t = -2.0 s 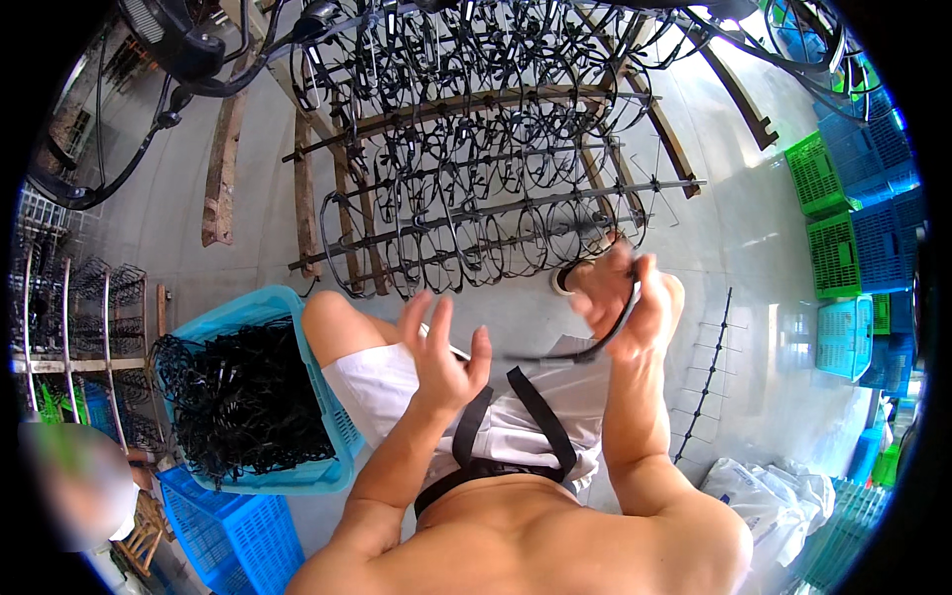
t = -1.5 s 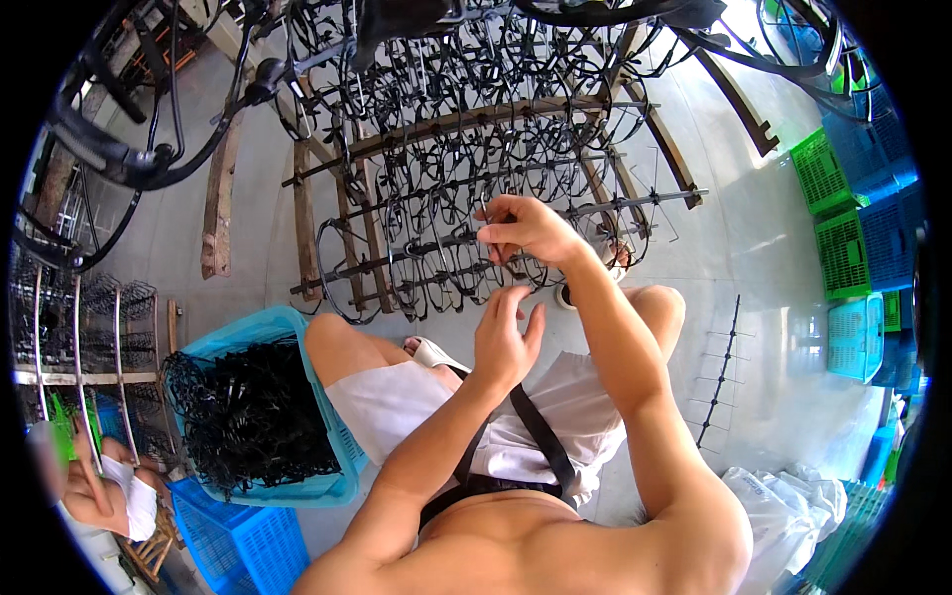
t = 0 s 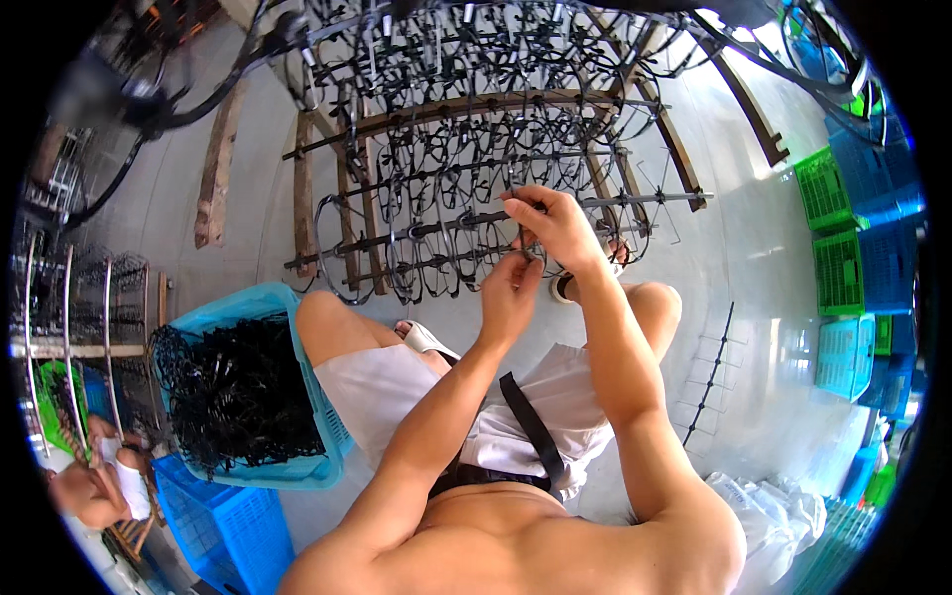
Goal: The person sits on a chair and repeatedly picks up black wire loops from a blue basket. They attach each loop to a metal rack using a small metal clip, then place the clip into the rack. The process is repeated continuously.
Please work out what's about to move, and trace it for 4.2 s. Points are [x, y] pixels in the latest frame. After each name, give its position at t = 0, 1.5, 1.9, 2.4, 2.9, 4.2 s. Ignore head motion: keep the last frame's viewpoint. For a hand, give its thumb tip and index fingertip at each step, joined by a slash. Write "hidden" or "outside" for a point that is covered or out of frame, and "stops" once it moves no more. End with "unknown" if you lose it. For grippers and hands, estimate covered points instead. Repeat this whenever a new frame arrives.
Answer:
black plastic glasses frame: hidden hidden [272, 423] [256, 410] [380, 355] [494, 378]
bunch of black plastic glasses frames: hidden [336, 407] [268, 426] [252, 433] [324, 407] [427, 364]
left hand: [536, 262]/[532, 266] [345, 405]/[338, 403] [257, 409]/[261, 412] [217, 419]/[221, 406] [382, 407]/[359, 378] [475, 369]/[498, 345]
right hand: [508, 204]/[505, 201] [348, 435]/[337, 416] [310, 456]/[295, 410] [284, 428]/[281, 404] [377, 376]/[359, 372] [499, 409]/[509, 402]

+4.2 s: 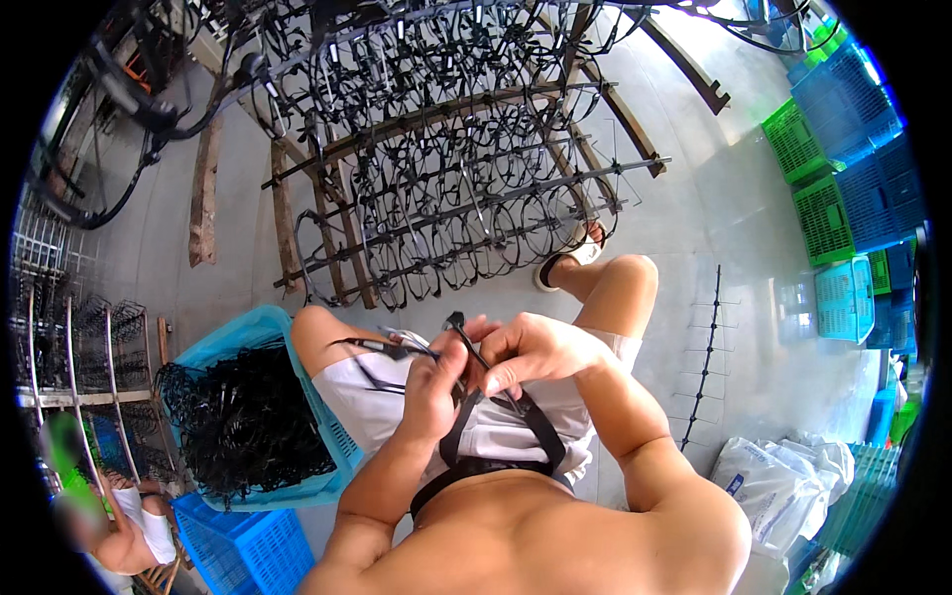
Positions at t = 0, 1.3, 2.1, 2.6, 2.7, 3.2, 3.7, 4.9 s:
black plastic glasses frame: [476, 353] [521, 198] [527, 199] [533, 205] [533, 205] hidden hidden hidden
black plastic glasses frame: hidden hidden hidden hidden hidden [545, 284] [556, 292] [621, 166]
bunch of black plastic glasses frames: [412, 348] [504, 280] [506, 278] [504, 282] [507, 282] [543, 296] [510, 357] [540, 316]
left hand: [456, 345]/[477, 323] [549, 244]/[543, 241] [549, 238]/[543, 239] [549, 228]/[548, 244] [551, 224]/[550, 235] [504, 243]/[546, 260] [546, 340]/[548, 330] [594, 266]/[590, 246]
right hand: [485, 380]/[495, 375] [511, 166]/[509, 168] [521, 167]/[522, 169] [532, 177]/[528, 173] [533, 174]/[526, 168] [566, 277]/[557, 286] [563, 270]/[539, 291] [631, 143]/[600, 168]

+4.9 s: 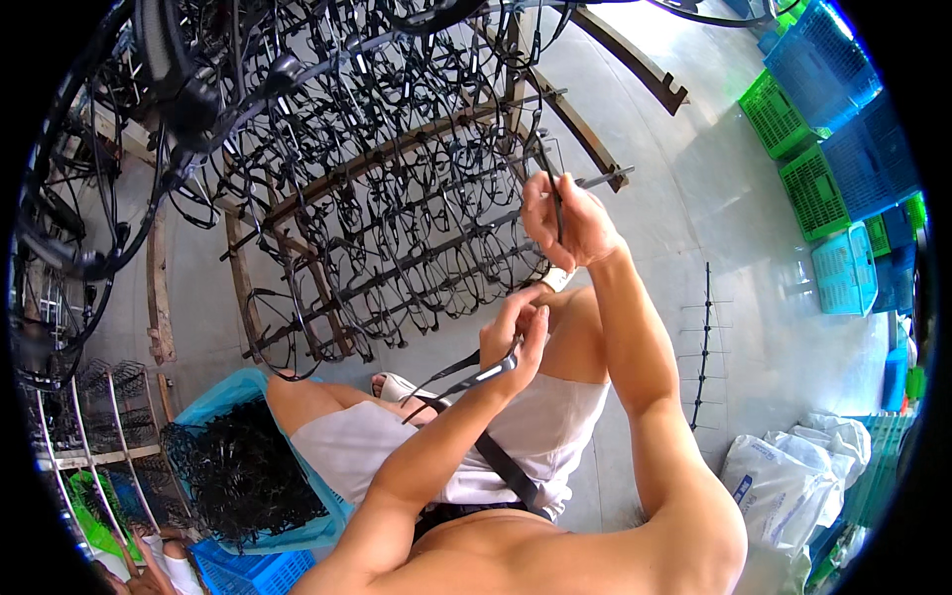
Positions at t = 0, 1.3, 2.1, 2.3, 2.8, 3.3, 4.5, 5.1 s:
black plastic glasses frame: [556, 201] [520, 223] [528, 232] [531, 226] hidden hidden hidden hidden
bunch of black plastic glasses frames: [488, 372] [502, 326] [504, 313] [511, 323] [558, 383] [563, 140] [566, 208] [575, 212]
left hand: [544, 311]/[538, 289] [543, 268]/[535, 266] [541, 257]/[542, 265] [537, 273]/[539, 261] [593, 375]/[587, 300] [589, 295]/[588, 291] [584, 237]/[565, 224] [589, 234]/[588, 241]
right hand: [566, 171]/[533, 206] [509, 189]/[510, 194] [533, 204]/[520, 206] [539, 199]/[525, 188] [604, 315]/[563, 334] [580, 127]/[558, 128] [560, 176]/[551, 174] [568, 176]/[565, 182]

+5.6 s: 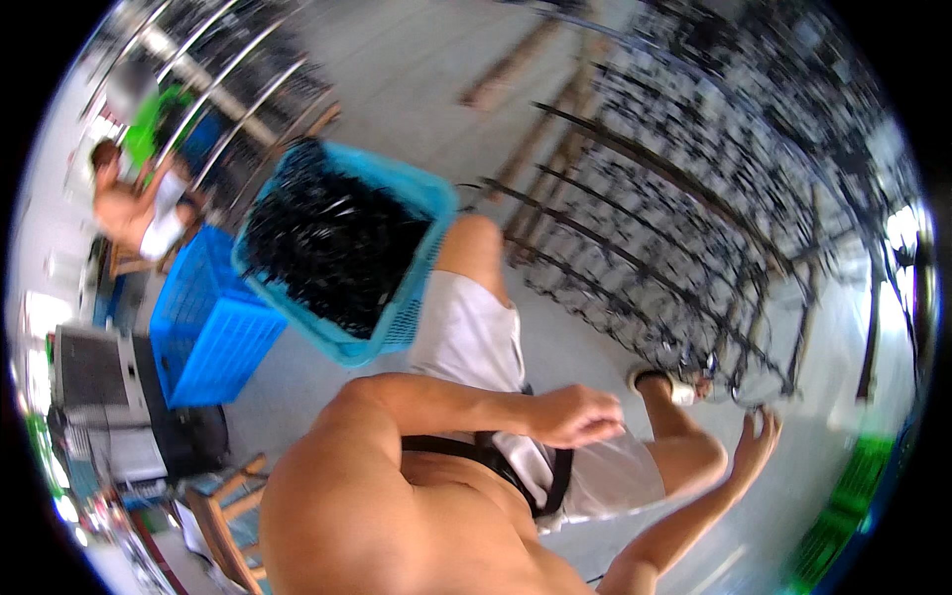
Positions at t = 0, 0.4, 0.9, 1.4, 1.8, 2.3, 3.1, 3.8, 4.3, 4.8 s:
black plastic glasses frame: hidden hidden [366, 309] [568, 268] [680, 300] [590, 232] [584, 243] [580, 242] [573, 242] [591, 230]
bunch of black plastic glasses frames: hidden hidden hidden hidden hidden [380, 256] [359, 257] [308, 255] [329, 293] [401, 254]
left hand: [614, 432]/[610, 427] [404, 301]/[392, 294] [336, 272]/[346, 278] [410, 250]/[404, 242] [432, 284]/[431, 262] [379, 267]/[357, 232] [359, 271]/[340, 234] [309, 269]/[287, 234] [316, 286]/[327, 274] [453, 311]/[454, 223]
right hand: [750, 416]/[763, 411] [587, 385]/[593, 375] [376, 312]/[388, 275] [546, 296]/[537, 285] [650, 315]/[664, 294] [583, 232]/[585, 227] [588, 238]/[585, 233] [584, 238]/[581, 232] [578, 234]/[574, 229] [596, 218]/[591, 219]

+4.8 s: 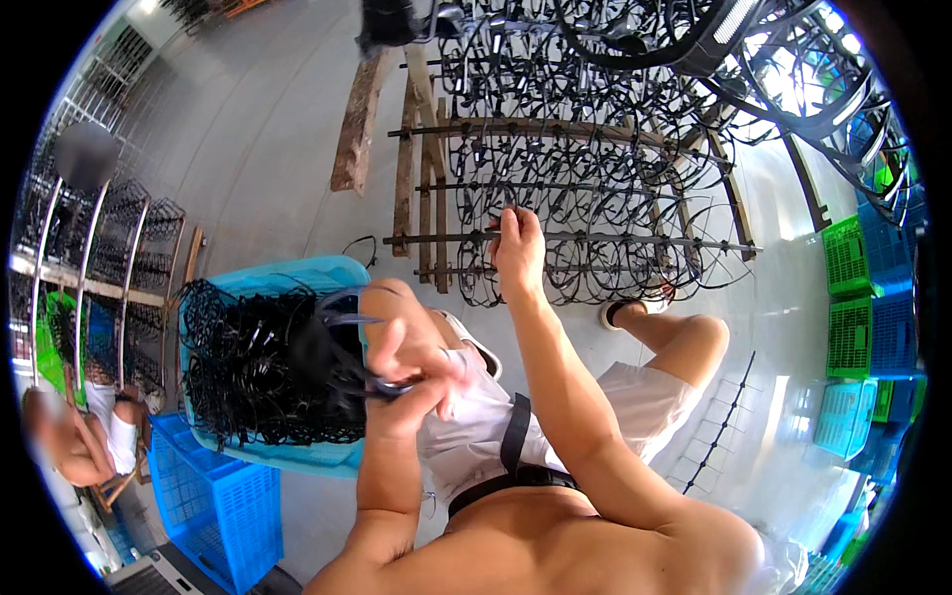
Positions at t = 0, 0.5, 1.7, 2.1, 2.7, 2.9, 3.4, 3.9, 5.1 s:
black plastic glasses frame: [506, 223] [493, 229] [502, 245] [503, 247] [507, 255] hidden hidden hidden hidden
black plastic glasses frame: hidden hidden hidden hidden [413, 303] [434, 321] [642, 337] [553, 238] [568, 259]
black plastic glasses frame: hidden hidden hidden hidden hidden hidden hidden [505, 363] [487, 353]
bunch of black plastic glasses frames: [364, 372] [428, 333] [419, 297] [411, 281] [400, 320] [420, 337] [413, 345] [499, 318] [486, 308]
left hand: [444, 392]/[397, 313] [484, 291]/[485, 284] [486, 262]/[485, 253] [481, 260]/[481, 255] [470, 308]/[465, 308] [492, 348]/[488, 330] [445, 336]/[454, 318] [538, 287]/[539, 272] [542, 310]/[541, 295]
right hand: [505, 209]/[499, 212] [497, 201]/[488, 202] [505, 257]/[502, 239] [499, 259]/[501, 246] [452, 334]/[450, 306] [467, 351]/[462, 334] [673, 306]/[656, 299] [559, 211]/[559, 213] [546, 297]/[555, 263]

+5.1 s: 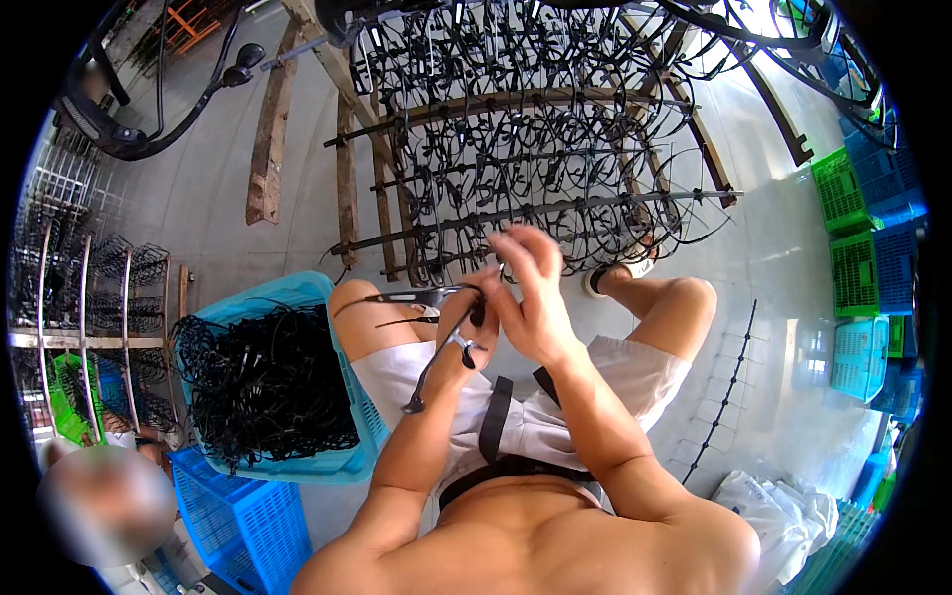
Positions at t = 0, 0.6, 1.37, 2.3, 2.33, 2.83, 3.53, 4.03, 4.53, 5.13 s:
black plastic glasses frame: [446, 345] [565, 329] [556, 203] [566, 233] [566, 232] hidden hidden hidden hidden hidden
bunch of black plastic glasses frames: [439, 300] [492, 367] [520, 320] [498, 291] [497, 291] [645, 320] [599, 205] [617, 236] [623, 230] hidden
left hand: [496, 294]/[496, 277] [514, 364]/[517, 346] [553, 262]/[553, 250] [555, 243]/[549, 243] [554, 243]/[549, 240] [602, 357]/[600, 307] [605, 251]/[605, 244] [612, 241]/[611, 235] [569, 294]/[561, 268] [313, 357]/[302, 335]
right hand: [491, 281]/[495, 244] [582, 314]/[576, 304] [562, 171]/[552, 174] [565, 251]/[563, 230] [566, 250]/[565, 229] [664, 296]/[649, 291] [607, 165]/[594, 177] [623, 233]/[620, 213] [632, 217]/[635, 196] [602, 250]/[630, 225]

